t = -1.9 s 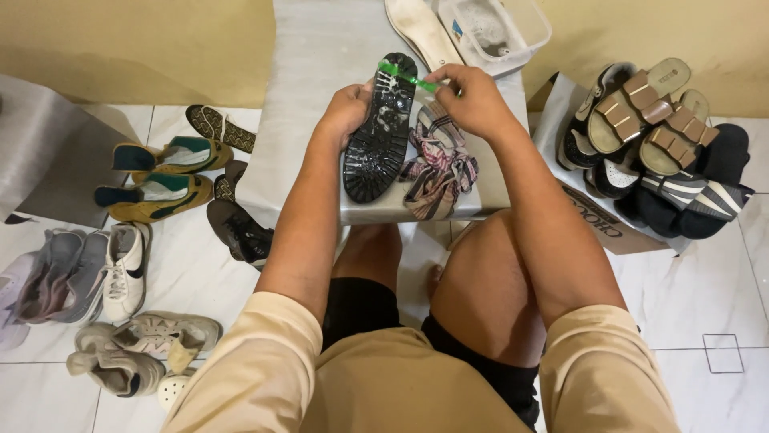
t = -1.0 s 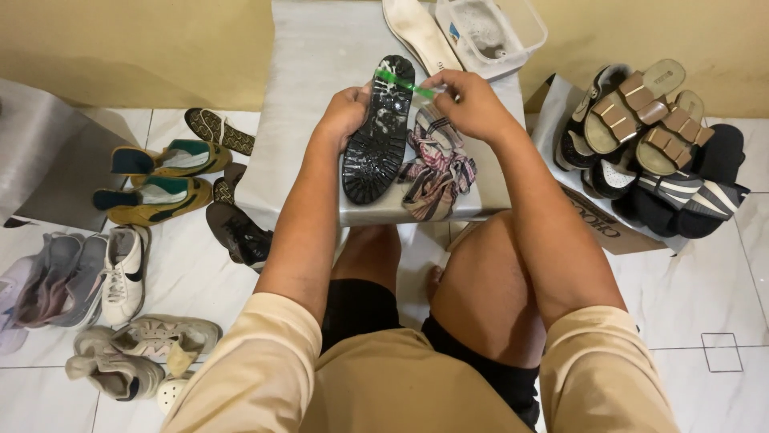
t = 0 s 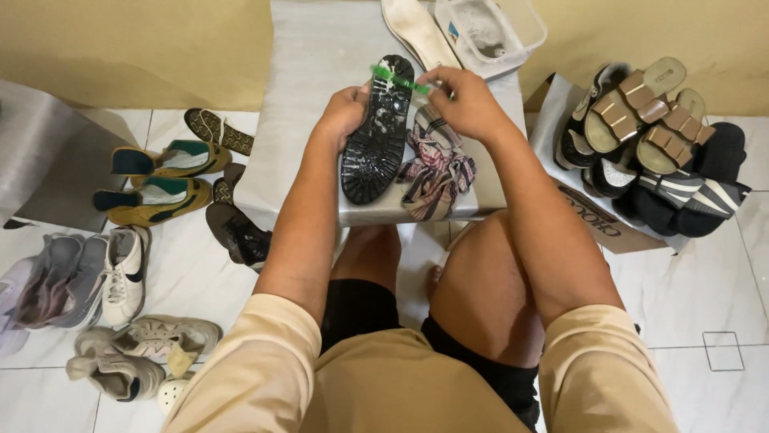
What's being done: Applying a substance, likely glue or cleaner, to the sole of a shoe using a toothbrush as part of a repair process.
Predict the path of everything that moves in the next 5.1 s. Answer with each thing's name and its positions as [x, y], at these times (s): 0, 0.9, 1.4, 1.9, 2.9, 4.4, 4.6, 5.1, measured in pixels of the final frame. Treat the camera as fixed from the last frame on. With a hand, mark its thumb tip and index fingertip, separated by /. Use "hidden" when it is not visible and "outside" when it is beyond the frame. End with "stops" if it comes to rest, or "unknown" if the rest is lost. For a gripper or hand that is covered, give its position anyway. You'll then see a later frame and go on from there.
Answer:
green toothbrush: [401, 81] [400, 85] [407, 74] [396, 89] [399, 87] [402, 88] [426, 43] [502, 24]
right hand: [436, 98]/[422, 87] [436, 102]/[422, 93] [440, 92]/[426, 82] [434, 106]/[420, 95] [435, 103]/[422, 94] [438, 104]/[424, 97] [449, 79]/[437, 55] [514, 35]/[484, 29]

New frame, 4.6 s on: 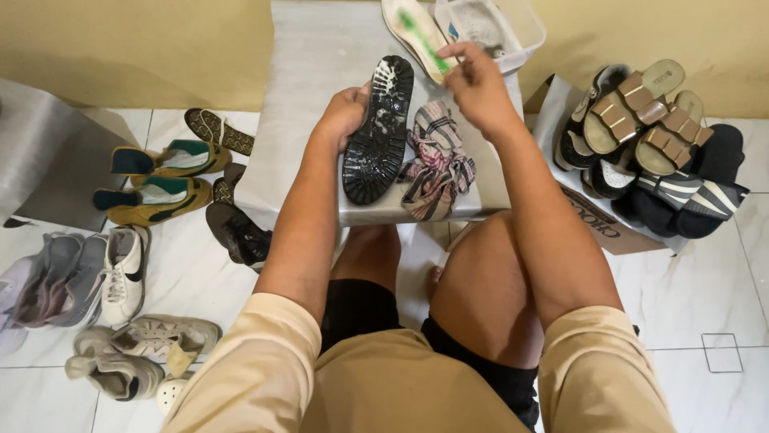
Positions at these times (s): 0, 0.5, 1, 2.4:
green toothbrush: [427, 43] [502, 25] hidden [408, 108]
right hand: [449, 79]/[438, 55] [514, 35]/[485, 29] [513, 42]/[491, 47] [440, 132]/[427, 117]

